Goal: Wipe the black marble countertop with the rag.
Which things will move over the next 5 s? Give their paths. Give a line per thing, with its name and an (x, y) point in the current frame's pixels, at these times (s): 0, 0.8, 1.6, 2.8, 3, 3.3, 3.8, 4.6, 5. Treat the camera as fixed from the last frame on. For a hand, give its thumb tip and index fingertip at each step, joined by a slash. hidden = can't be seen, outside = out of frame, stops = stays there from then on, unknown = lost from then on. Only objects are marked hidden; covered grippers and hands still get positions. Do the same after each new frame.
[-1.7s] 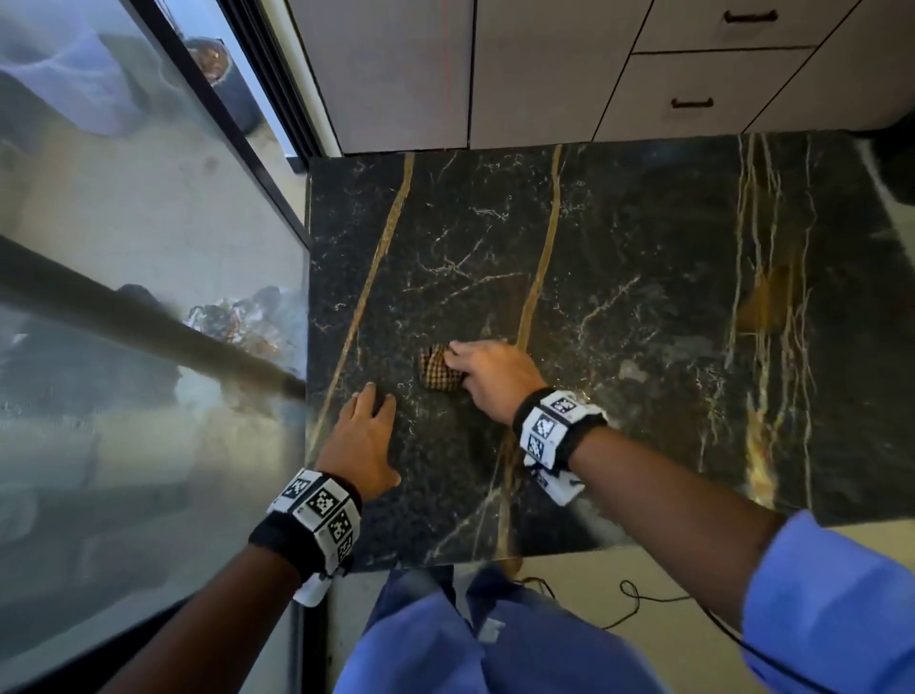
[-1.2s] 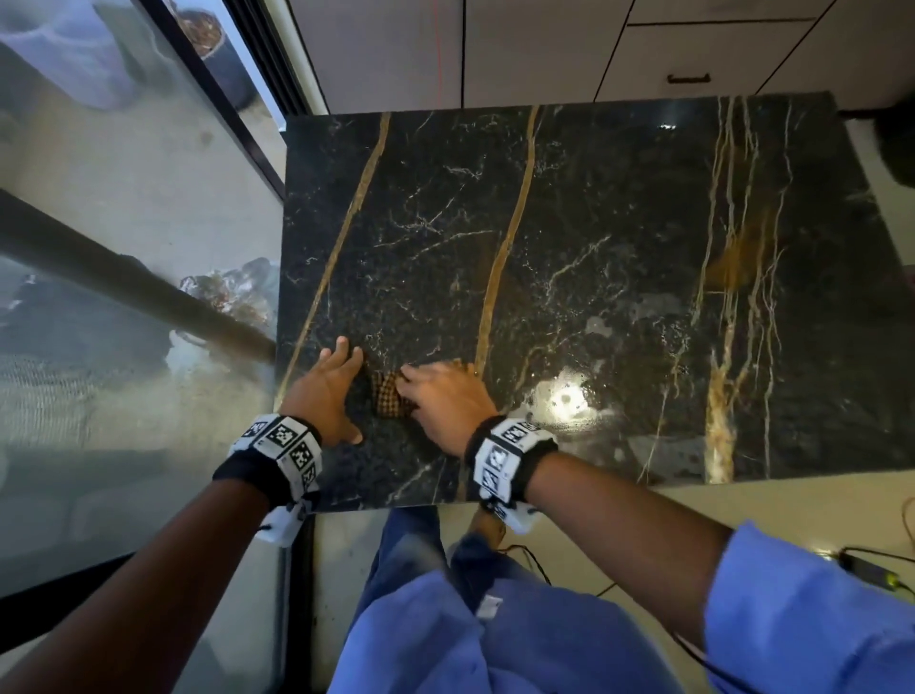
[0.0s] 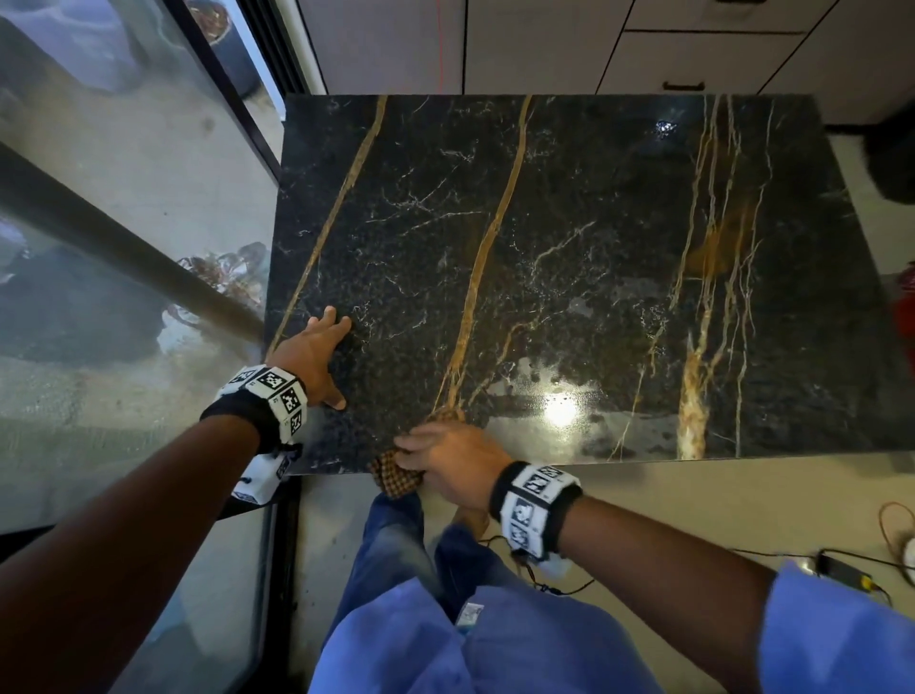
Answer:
brown checkered rag: (399, 471) (471, 378) (467, 368) (463, 255) (468, 211) (470, 237) (486, 219) (459, 175) (457, 229)
left hand: (340, 407)/(344, 315) (342, 409)/(340, 317) (408, 380)/(400, 297) (413, 288)/(417, 206) stops
right hand: (428, 469)/(402, 464) (485, 400)/(478, 372) (498, 390)/(480, 361) (482, 269)/(474, 259) (489, 228)/(476, 223) (470, 232)/(466, 219) (494, 203)/(492, 196) (481, 180)/(467, 176) (475, 236)/(464, 219)

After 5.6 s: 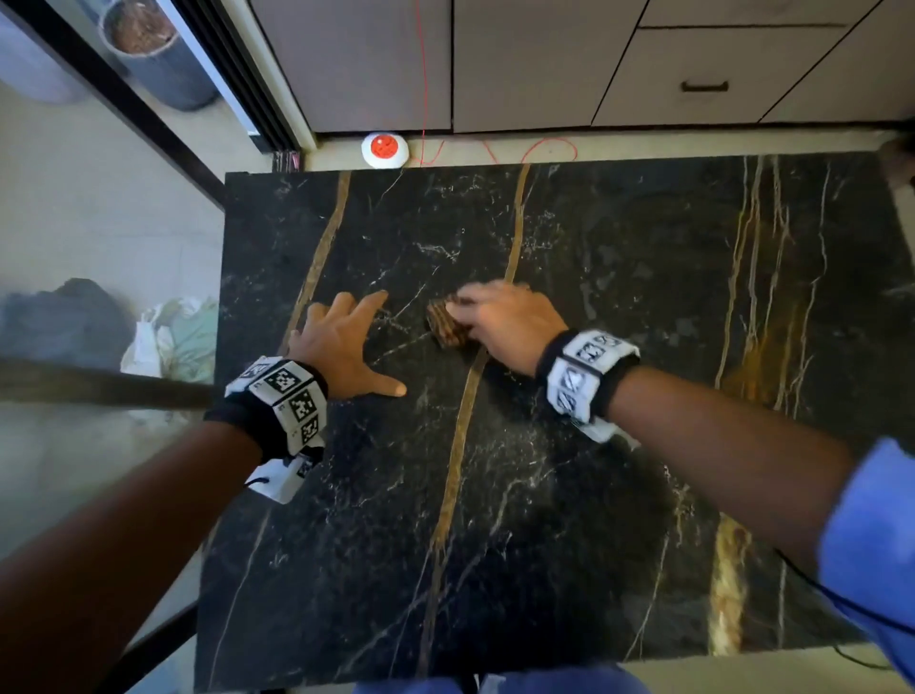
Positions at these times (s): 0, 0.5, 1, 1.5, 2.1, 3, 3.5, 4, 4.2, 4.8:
brown checkered rag: (448, 323) (453, 265) (424, 202) (437, 180) (519, 194) (566, 273) (567, 332) (552, 403) (598, 347) (594, 439)
left hand: (406, 390)/(378, 291) (398, 331)/(394, 231) (402, 331)/(395, 231) (401, 330)/(396, 234) (402, 332)/(396, 235) (491, 436)/(480, 343) (486, 460)/(481, 345) (485, 461)/(480, 346) (488, 459)/(479, 363) (486, 592)/(498, 493)
right hand: (474, 327)/(452, 310) (477, 266)/(459, 252) (446, 203)/(445, 198) (456, 181)/(453, 178) (536, 198)/(536, 196) (587, 281)/(570, 266) (592, 342)/(570, 318) (578, 415)/(551, 386) (623, 362)/(602, 337) (628, 454)/(605, 422)

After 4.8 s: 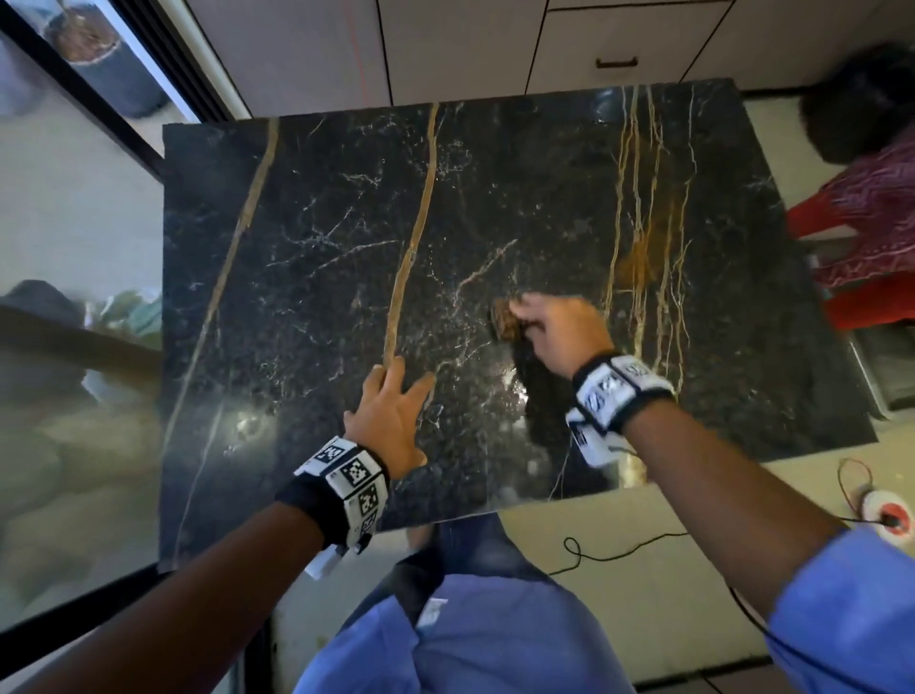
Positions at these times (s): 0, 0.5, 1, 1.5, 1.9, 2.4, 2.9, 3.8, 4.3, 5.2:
brown checkered rag: (506, 319) (501, 415) (469, 468) (458, 492) (561, 505) (625, 471) (624, 454) (587, 319) (586, 290) (570, 243)
left hand: (422, 458)/(427, 374) (415, 471)/(427, 373) (415, 473)/(427, 376) (418, 472)/(426, 377) (427, 474)/(429, 401) (536, 466)/(512, 396) (552, 473)/(522, 381) (547, 356)/(524, 295) (541, 290)/(524, 232) (548, 281)/(518, 185)
right hand: (535, 327)/(514, 303) (530, 424)/(511, 396) (499, 482)/(476, 454) (484, 499)/(454, 480) (590, 513)/(561, 499) (658, 488)/(633, 461) (654, 468)/(631, 439) (607, 331)/(590, 307) (609, 301)/(592, 280) (595, 264)/(577, 229)

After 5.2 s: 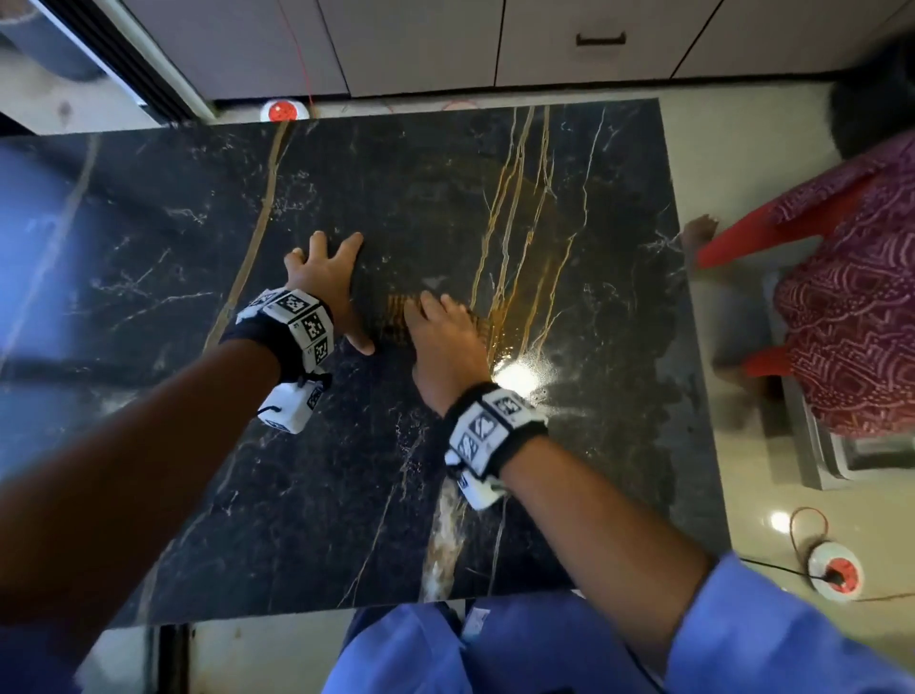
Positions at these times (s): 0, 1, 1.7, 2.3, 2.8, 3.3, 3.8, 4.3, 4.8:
brown checkered rag: (400, 315) (401, 116) (403, 116) (474, 108) (550, 108) (476, 224) (458, 212) (465, 215) (527, 312)
left hand: (373, 357)/(357, 235) (370, 354)/(365, 228) (371, 351)/(377, 217) (372, 352)/(378, 216) (372, 352)/(378, 217) (373, 356)/(378, 218) (372, 353)/(379, 220) (370, 356)/(353, 255) (404, 416)/(394, 328)
right hand: (428, 342)/(413, 297) (430, 113)/(419, 104) (430, 131)/(423, 118) (488, 131)/(495, 119) (563, 137)/(569, 119) (508, 238)/(480, 214) (482, 220)/(471, 205) (486, 231)/(477, 214) (558, 306)/(520, 294)

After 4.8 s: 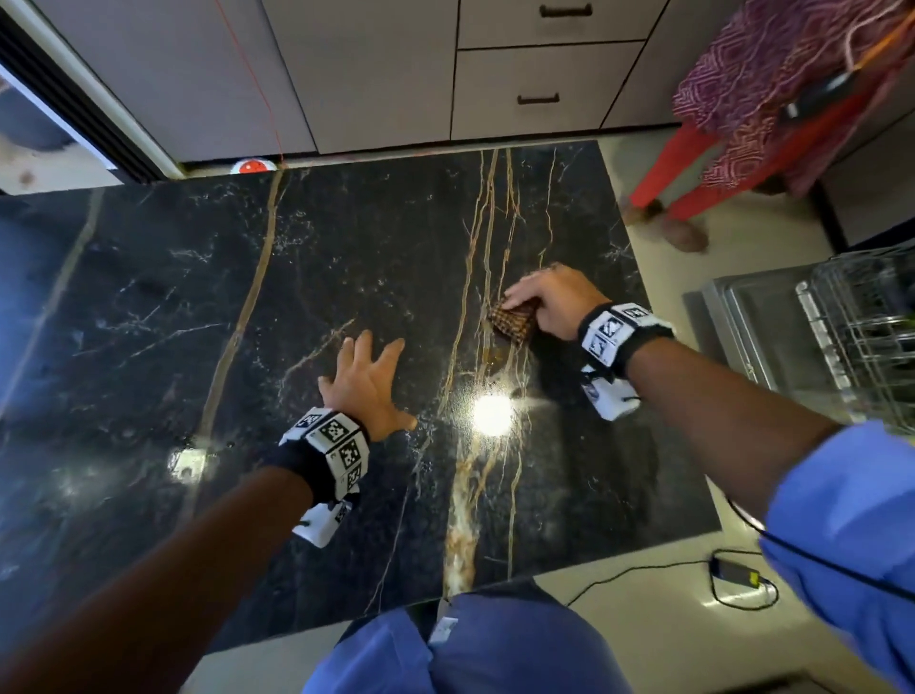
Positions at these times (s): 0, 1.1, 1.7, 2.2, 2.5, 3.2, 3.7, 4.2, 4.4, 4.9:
brown checkered rag: (513, 318) (479, 411) (481, 404) (496, 352) (510, 482) (518, 538) (548, 457) (641, 460) (623, 503) (646, 411)
left hand: (413, 420)/(397, 341) (415, 428)/(406, 346) (425, 439)/(410, 382) (462, 489)/(429, 409) (462, 494)/(431, 409) (471, 497)/(439, 414) stops
right hand: (540, 309)/(505, 302) (514, 421)/(483, 397) (504, 412)/(481, 393) (517, 364)/(495, 342) (542, 479)/(507, 468) (542, 529)/(515, 522) (567, 471)/(547, 446) (653, 484)/(650, 450) (651, 530)/(639, 495) (655, 435)/(652, 402)

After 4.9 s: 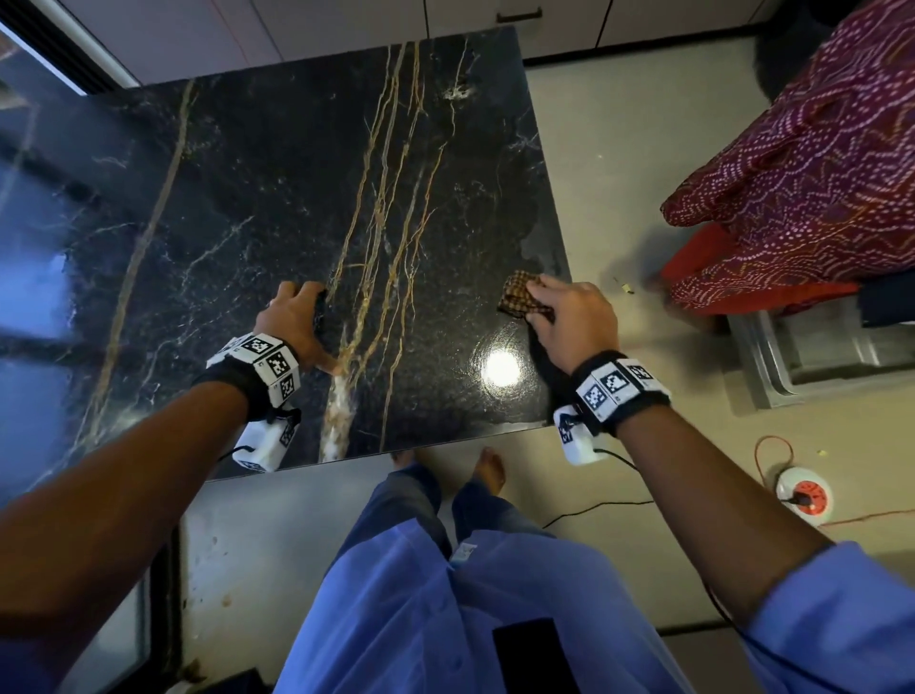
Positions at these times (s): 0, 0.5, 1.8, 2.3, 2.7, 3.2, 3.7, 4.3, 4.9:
brown checkered rag: (523, 295) (522, 245) (469, 26) (402, 79) (430, 24) (439, 78) (405, 142) (345, 216) (371, 320)
left hand: (340, 377)/(323, 293) (349, 346)/(323, 284) (383, 242)/(368, 156) (382, 240)/(367, 155) (382, 240)/(367, 157) (382, 241)/(366, 157) (343, 269)/(314, 203) (321, 313)/(292, 235) (318, 363)/(284, 299)
right hand: (530, 318)/(531, 287) (535, 262)/(532, 239) (480, 40)/(483, 41) (418, 91)/(413, 75) (437, 50)/(442, 43) (448, 104)/(450, 82) (427, 154)/(414, 128) (375, 220)/(347, 194) (405, 325)/(370, 304)

